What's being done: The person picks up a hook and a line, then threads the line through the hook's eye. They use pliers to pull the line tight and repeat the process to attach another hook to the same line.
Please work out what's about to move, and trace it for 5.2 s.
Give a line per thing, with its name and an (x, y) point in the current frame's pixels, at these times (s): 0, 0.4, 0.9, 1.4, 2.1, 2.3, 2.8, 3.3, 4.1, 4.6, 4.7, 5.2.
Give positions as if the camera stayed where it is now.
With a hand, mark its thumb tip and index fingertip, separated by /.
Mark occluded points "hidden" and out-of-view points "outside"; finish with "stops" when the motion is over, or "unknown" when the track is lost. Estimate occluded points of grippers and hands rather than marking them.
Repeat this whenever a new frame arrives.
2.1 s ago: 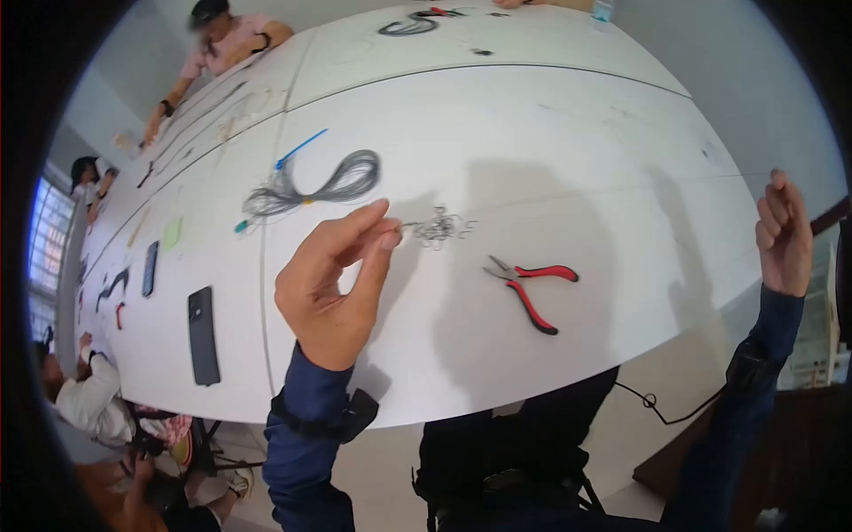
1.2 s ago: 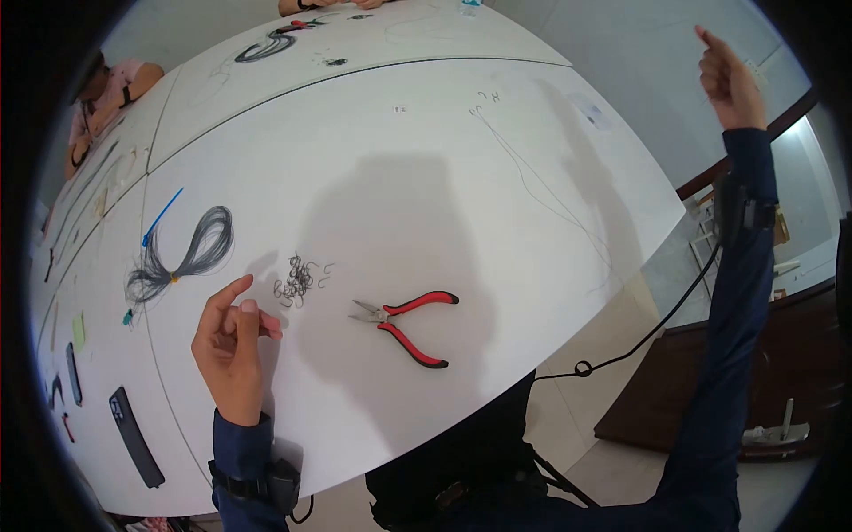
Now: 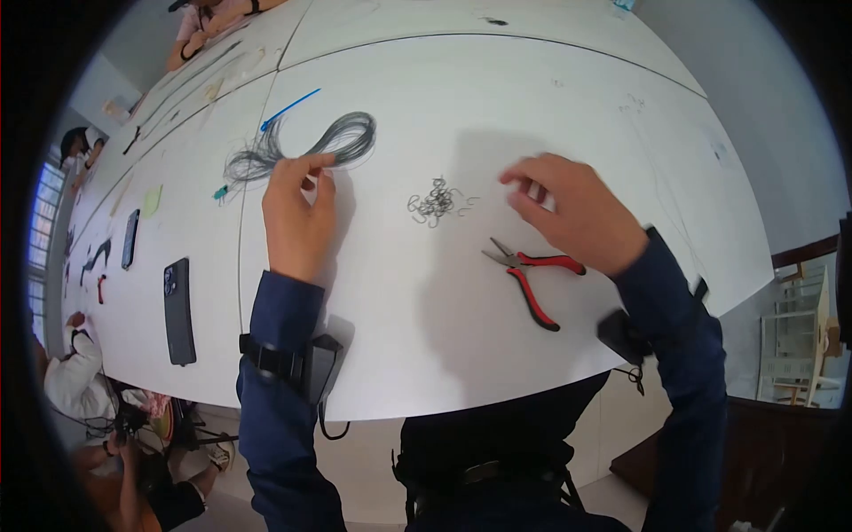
thin gray fishing line strand: hidden hidden hidden (373, 125) (385, 109) (403, 104) (471, 106) (499, 165) (490, 221) (473, 181) (472, 175) (576, 155)
left hand: (326, 177)/(330, 161) (322, 171)/(305, 149) (321, 175)/(302, 154) (322, 175)/(303, 154) (323, 177)/(304, 152) (322, 177)/(304, 153) (321, 178)/(306, 147) (394, 185)/(401, 163) (444, 181)/(461, 198) (344, 164)/(363, 172) (339, 157)/(356, 169) (457, 159)/(459, 165)
right hand: (518, 197)/(512, 183) (369, 135)/(386, 133) (367, 135)/(381, 135) (377, 122)/(386, 131) (406, 96)/(407, 106) (442, 80)/(440, 90) (582, 63)/(573, 65) (508, 154)/(514, 146) (518, 245)/(523, 248) (551, 208)/(554, 213) (557, 209)/(557, 199) (470, 184)/(462, 185)

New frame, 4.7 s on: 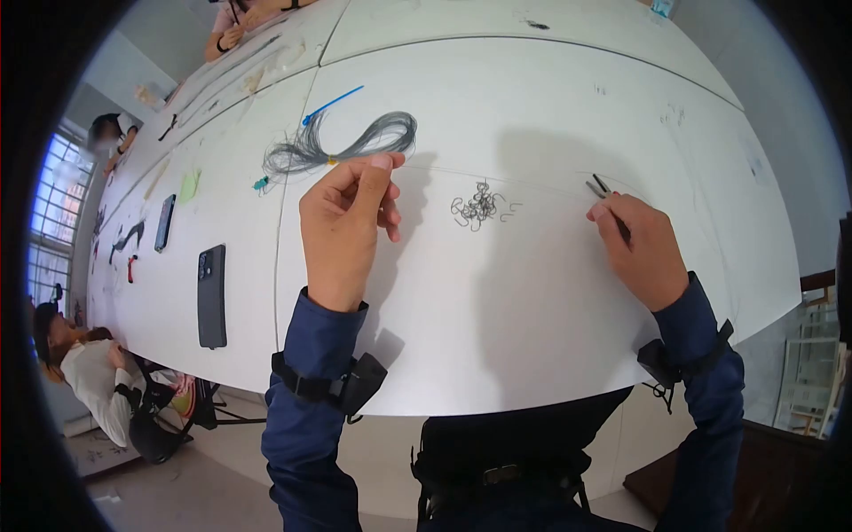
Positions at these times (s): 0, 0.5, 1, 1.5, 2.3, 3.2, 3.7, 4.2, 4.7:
thin gray fishing line strand: (519, 182) (624, 169) (628, 169) (626, 170) (632, 174) (625, 172) stops
left hand: (386, 157)/(403, 169) (507, 167)/(508, 172) (443, 207)/(461, 187) (450, 206)/(467, 192) (487, 201)/(486, 193) (495, 209)/(500, 212) (483, 193)/(493, 197) (481, 196)/(493, 196) (483, 198)/(491, 204)
right hand: (600, 221)/(601, 211) (519, 192)/(510, 192) (539, 167)/(534, 177) (521, 187)/(516, 196) (511, 197)/(502, 202) (509, 195)/(505, 198) (503, 203)/(495, 210) (496, 215)/(492, 224) (495, 220)/(484, 225)

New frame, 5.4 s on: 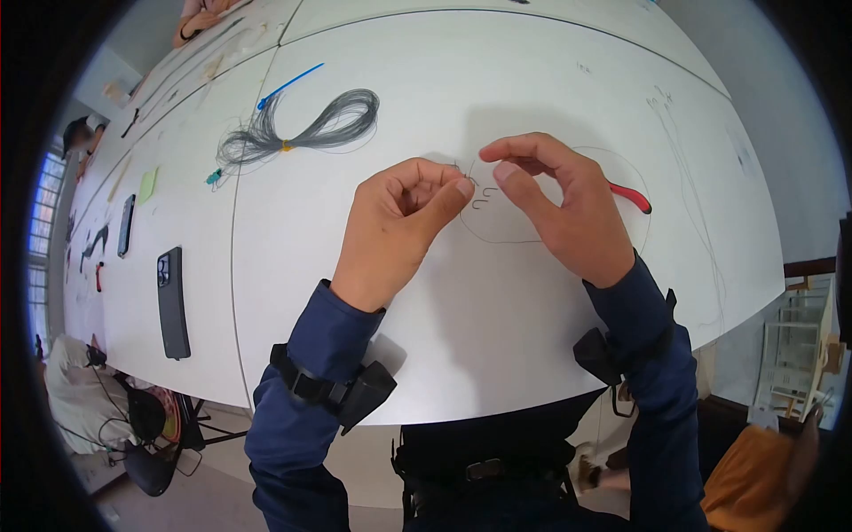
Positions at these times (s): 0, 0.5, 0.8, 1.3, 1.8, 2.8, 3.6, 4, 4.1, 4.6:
thin gray fishing line strand: (519, 242) (518, 249) (517, 247) (507, 248) (505, 201) (558, 292) (540, 258) (545, 268) (546, 271) (543, 284)
small metal fishing hook: (473, 182) (478, 190) (480, 192) (470, 187) (478, 197) (497, 221) (474, 219) stops
left hand: (466, 186)/(465, 194) (479, 200)/(477, 208) (479, 199)/(479, 205) (463, 185)/(466, 195) (407, 206)/(417, 224) (485, 235)/(483, 234) (458, 228)/(452, 219) (459, 228)/(453, 219) (460, 230)/(454, 221) (461, 231)/(460, 222)
right hand: (502, 176)/(493, 161) (491, 187)/(485, 185) (491, 188)/(486, 187) (484, 207)/(479, 209) (642, 128)/(603, 122) (530, 221)/(517, 201) (499, 211)/(505, 210) (500, 213)/(506, 214) (498, 217)/(505, 218) (494, 208)/(497, 205)

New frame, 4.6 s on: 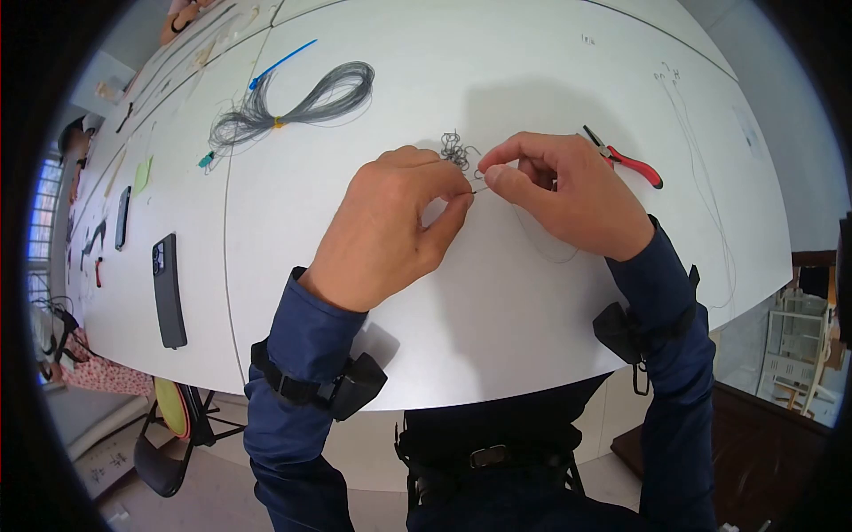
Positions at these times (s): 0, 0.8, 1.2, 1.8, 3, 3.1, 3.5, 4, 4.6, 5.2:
thin gray fishing line strand: (549, 259) (546, 274) (547, 274) (545, 274) (544, 273) (545, 273) (543, 273) (541, 269) (538, 264) (520, 248)
small metal fishing hook: (477, 192) (478, 195) (476, 191) (477, 183) (480, 185) (476, 180) (481, 175) (465, 168) (486, 183) (476, 152)
left hand: (459, 202)/(458, 192) (463, 202)/(461, 189) (459, 201)/(460, 188) (465, 195)/(463, 182) (466, 195)/(464, 183) (463, 191)/(462, 182) (466, 187)/(465, 182) (451, 177)/(448, 171) (461, 199)/(469, 185) (466, 163)/(465, 158)
right hand: (495, 178)/(499, 175) (490, 187)/(497, 192) (493, 180)/(499, 186) (489, 179)/(495, 184) (489, 182)/(491, 190) (489, 179)/(490, 185) (497, 162)/(493, 169) (491, 177)/(493, 171) (493, 169)/(490, 171) (493, 167)/(492, 164)

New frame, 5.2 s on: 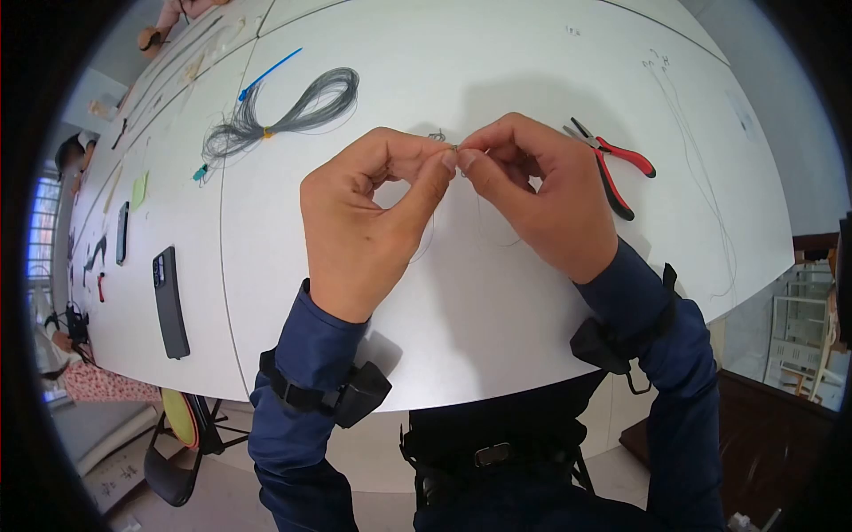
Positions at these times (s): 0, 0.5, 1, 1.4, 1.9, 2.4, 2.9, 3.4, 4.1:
thin gray fishing line strand: (505, 245) (498, 249) (493, 253) (487, 260) (475, 253) (486, 256) (499, 253) (478, 254) (481, 257)
small metal fishing hook: (454, 152) (448, 162) (472, 179) (455, 163) (455, 170) (458, 166) (464, 177) (442, 151) (452, 158)
left hand: (444, 164)/(443, 158) (434, 165)/(431, 161) (457, 188)/(453, 179) (448, 171)/(441, 168) (444, 175)/(438, 171) (449, 175)/(443, 173) (449, 182)/(446, 183) (431, 160)/(431, 159) (441, 165)/(440, 164)

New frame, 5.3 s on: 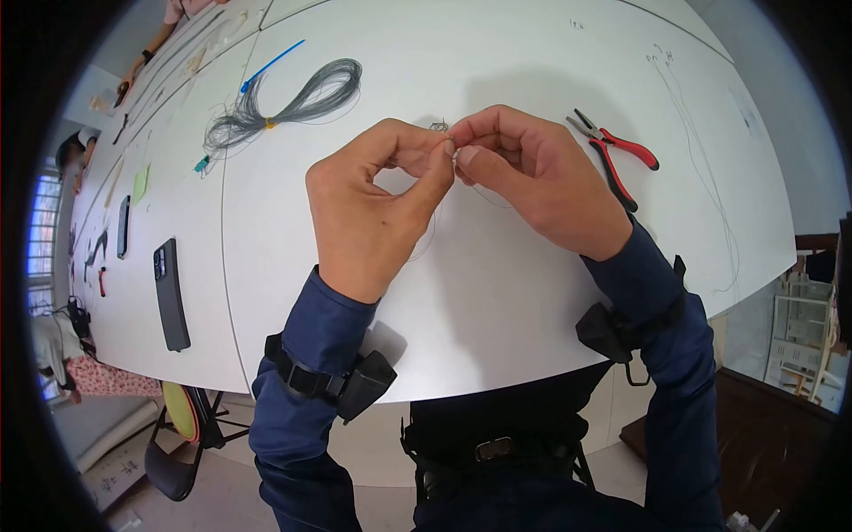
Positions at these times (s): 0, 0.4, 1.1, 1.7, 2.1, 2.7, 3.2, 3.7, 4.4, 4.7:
thin gray fishing line strand: (433, 230) (441, 237) (444, 233) (461, 203) (469, 202) (465, 191) (465, 192) (463, 89) (460, 203) (458, 202)
small metal fishing hook: (453, 144) (454, 141) (454, 137) (440, 126) (441, 129) (436, 126) (441, 130) (425, 121) (429, 122) (438, 130)
left hand: (445, 153)/(441, 146) (454, 153)/(447, 147) (449, 150)/(446, 152) (437, 138)/(431, 137) (437, 138)/(431, 138) (434, 137)/(427, 137) (439, 138)/(432, 139) (422, 127)/(417, 130) (427, 133)/(420, 133) (435, 136)/(431, 131)
right hand: (463, 154)/(451, 151) (474, 143)/(468, 139) (486, 140)/(464, 141) (467, 138)/(463, 126) (494, 144)/(460, 143) (475, 122)/(465, 117) (485, 118)/(481, 138) (482, 137)/(500, 75) (452, 122)/(447, 131) (452, 120)/(453, 133)

